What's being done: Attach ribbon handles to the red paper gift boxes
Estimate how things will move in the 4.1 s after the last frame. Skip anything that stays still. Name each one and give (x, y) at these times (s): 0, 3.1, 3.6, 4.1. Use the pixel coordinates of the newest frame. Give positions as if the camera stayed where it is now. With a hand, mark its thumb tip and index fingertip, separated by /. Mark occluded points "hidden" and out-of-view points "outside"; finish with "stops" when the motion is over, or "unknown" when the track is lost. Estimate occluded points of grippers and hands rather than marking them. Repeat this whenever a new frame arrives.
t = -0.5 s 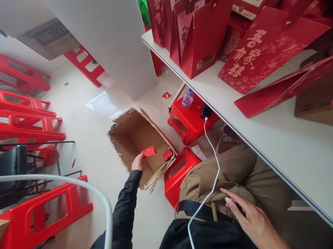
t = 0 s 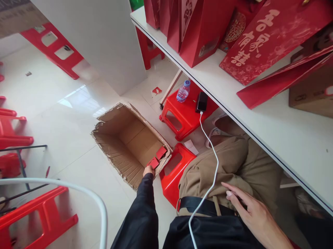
red gift box with white label: hidden outside hidden (128, 125)

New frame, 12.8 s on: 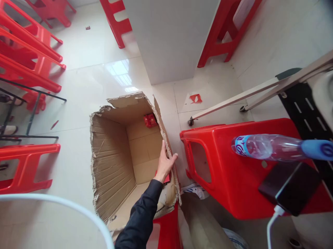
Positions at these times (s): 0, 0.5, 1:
large torn cardboard box: (133, 163) (140, 154) hidden
left hand: (174, 153)/(164, 141) (192, 165)/(184, 154) unknown

